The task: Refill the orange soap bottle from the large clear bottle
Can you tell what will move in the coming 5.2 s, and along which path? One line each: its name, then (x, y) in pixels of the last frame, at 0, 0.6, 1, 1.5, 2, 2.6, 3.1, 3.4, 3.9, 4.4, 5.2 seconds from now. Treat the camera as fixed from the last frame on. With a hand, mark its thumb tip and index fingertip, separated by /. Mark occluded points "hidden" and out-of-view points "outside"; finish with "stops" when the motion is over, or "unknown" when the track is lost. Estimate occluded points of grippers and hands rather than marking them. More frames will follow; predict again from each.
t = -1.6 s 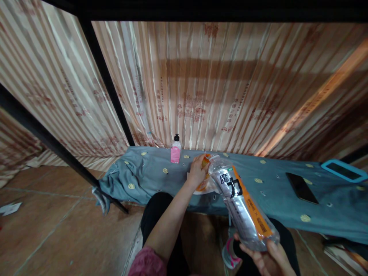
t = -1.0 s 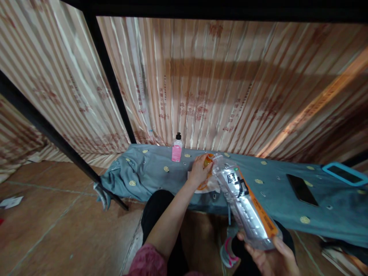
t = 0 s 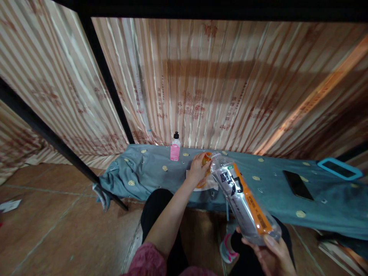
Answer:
right hand: (264, 228)/(256, 217) (248, 235)/(256, 217) (255, 233)/(259, 216) (259, 237)/(259, 218) (259, 234)/(261, 216) (259, 233)/(260, 216) (258, 231)/(259, 214) (257, 230)/(261, 214) (256, 231)/(260, 214) (254, 229)/(261, 212) (254, 229)/(260, 212)

